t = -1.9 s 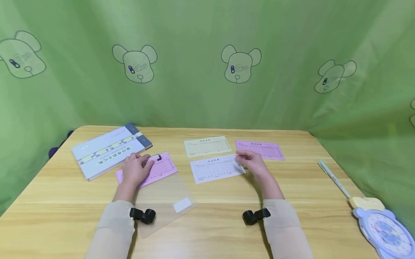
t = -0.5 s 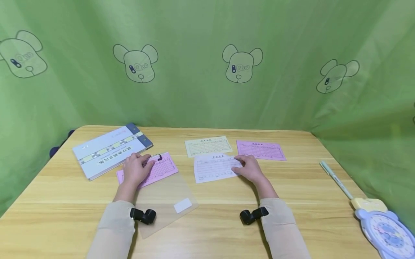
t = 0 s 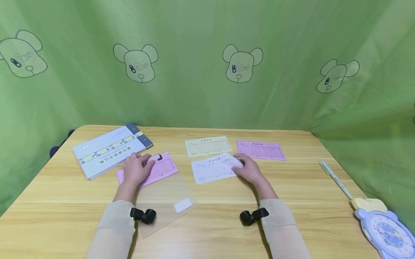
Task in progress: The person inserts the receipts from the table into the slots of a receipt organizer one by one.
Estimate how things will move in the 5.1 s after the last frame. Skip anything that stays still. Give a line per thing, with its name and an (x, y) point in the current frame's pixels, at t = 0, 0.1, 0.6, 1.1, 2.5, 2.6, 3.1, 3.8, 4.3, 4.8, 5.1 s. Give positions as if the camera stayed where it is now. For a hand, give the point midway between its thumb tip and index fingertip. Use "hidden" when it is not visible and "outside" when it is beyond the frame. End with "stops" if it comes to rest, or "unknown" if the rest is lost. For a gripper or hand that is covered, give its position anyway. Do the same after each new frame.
white receipt: (217, 168) (216, 169) (217, 170) (213, 164) (158, 178) (157, 177) (154, 176) (152, 176) (149, 171) stops
right hand: (243, 161) (243, 160) (248, 164) (246, 162) (190, 170) (188, 170) (185, 169) (184, 168) (183, 165) stops

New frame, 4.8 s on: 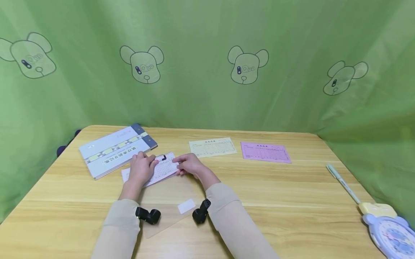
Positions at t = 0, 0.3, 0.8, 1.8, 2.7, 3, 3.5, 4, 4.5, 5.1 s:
right hand: (186, 164) (186, 165) (188, 168) (247, 145) (292, 144) (294, 148) (292, 153) (291, 154) (291, 154) (299, 156)

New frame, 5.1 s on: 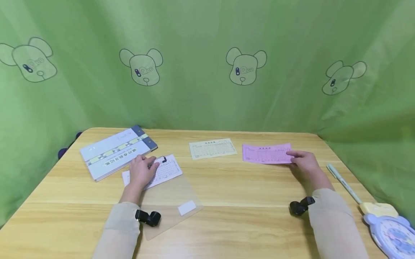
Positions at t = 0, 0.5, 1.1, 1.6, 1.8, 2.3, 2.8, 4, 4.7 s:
pink receipt: (267, 153) (261, 143) (218, 148) (193, 167) (187, 172) (169, 180) (159, 179) (155, 176) (152, 173)
right hand: (299, 156) (292, 148) (252, 151) (227, 160) (221, 164) (204, 169) (192, 172) (189, 170) (187, 167)

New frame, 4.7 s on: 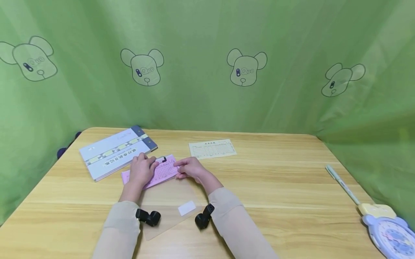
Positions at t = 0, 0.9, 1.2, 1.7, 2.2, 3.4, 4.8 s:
right hand: (187, 167) (197, 165) (211, 155) (233, 141) (239, 141) (237, 145) (237, 147)

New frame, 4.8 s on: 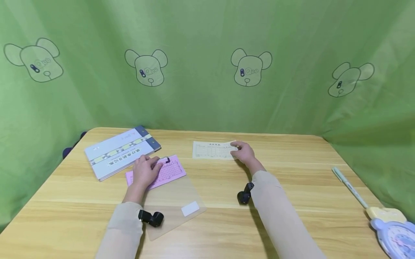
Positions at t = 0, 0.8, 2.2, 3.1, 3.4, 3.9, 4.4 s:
pale yellow receipt: (215, 150) (217, 154) (180, 176) (161, 180) (160, 179) stops
right hand: (241, 147) (246, 153) (212, 167) (192, 172) stops

